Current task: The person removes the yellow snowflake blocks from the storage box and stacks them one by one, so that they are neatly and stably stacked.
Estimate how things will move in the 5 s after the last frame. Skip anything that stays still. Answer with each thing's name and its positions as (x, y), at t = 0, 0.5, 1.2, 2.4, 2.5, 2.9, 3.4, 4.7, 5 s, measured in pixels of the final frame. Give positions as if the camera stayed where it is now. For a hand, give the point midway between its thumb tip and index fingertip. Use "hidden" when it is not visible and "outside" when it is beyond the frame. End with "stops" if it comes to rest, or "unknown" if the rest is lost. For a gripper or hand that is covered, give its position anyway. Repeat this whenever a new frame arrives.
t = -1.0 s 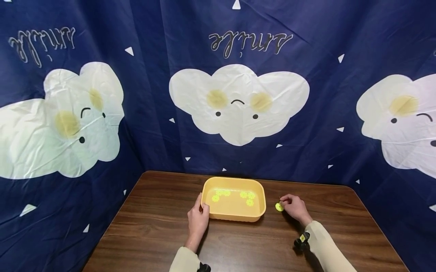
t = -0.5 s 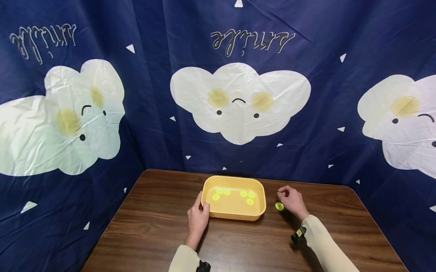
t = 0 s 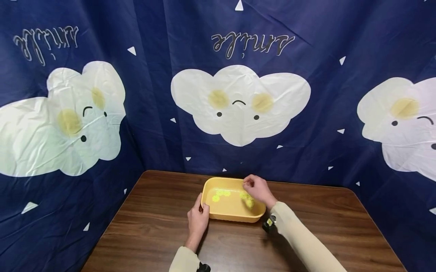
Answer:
yellow snowflake block: (216, 199) (216, 199) (216, 199) (217, 198) (217, 198) (223, 196) (243, 184) (280, 205) (280, 206)
right hand: (238, 185) (213, 197) (209, 200) (210, 200) (210, 200) (217, 195) (238, 184) (276, 204) (277, 205)

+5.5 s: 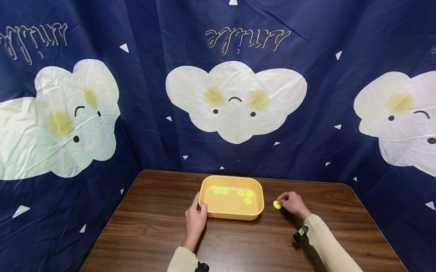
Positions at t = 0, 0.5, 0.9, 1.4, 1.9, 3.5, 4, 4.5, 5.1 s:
yellow snowflake block: (225, 191) (225, 191) (225, 191) (225, 191) (225, 191) (225, 191) (225, 191) (226, 192) (240, 182)
right hand: (274, 203) (275, 204) (275, 204) (270, 193) (243, 181) (220, 193) (221, 195) (223, 194) (236, 182)

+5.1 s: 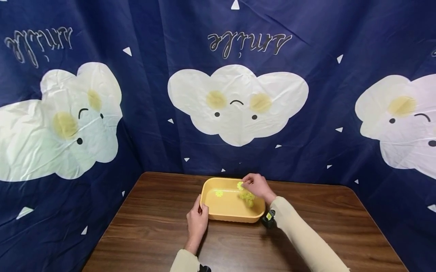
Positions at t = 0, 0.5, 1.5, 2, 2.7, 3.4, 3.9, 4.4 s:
yellow snowflake block: (241, 185) (264, 186) (280, 203) stops
right hand: (237, 185) (260, 183) (276, 201) (277, 202) (275, 203) (272, 208) (272, 208) (269, 203)

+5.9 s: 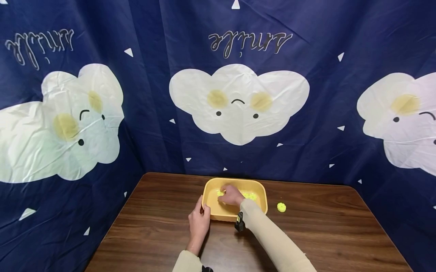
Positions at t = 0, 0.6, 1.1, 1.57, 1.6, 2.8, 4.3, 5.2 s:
yellow snowflake block: (220, 193) (220, 194) (221, 195) (221, 195) (222, 195) (260, 183) (282, 205) (282, 205)
right hand: (214, 197) (215, 196) (215, 198) (217, 199) (217, 199) (254, 182) (278, 203) (278, 204)

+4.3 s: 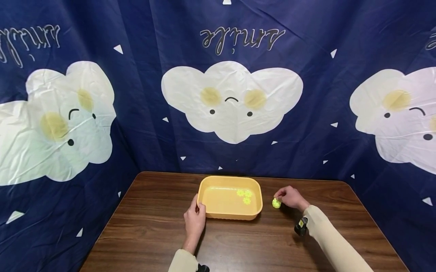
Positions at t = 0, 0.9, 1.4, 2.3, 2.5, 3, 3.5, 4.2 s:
right hand: (272, 200) (272, 201) (270, 198) (236, 184) (233, 189) (234, 194) stops

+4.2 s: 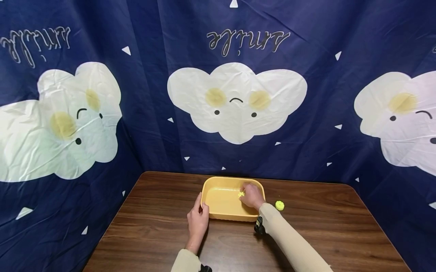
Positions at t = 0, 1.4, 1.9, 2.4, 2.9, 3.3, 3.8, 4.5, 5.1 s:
yellow snowflake block: (242, 194) (267, 183) (280, 186) (281, 194) (279, 201) (280, 203) stops
right hand: (236, 197) (262, 182) (275, 184) (276, 192) (275, 200) stops

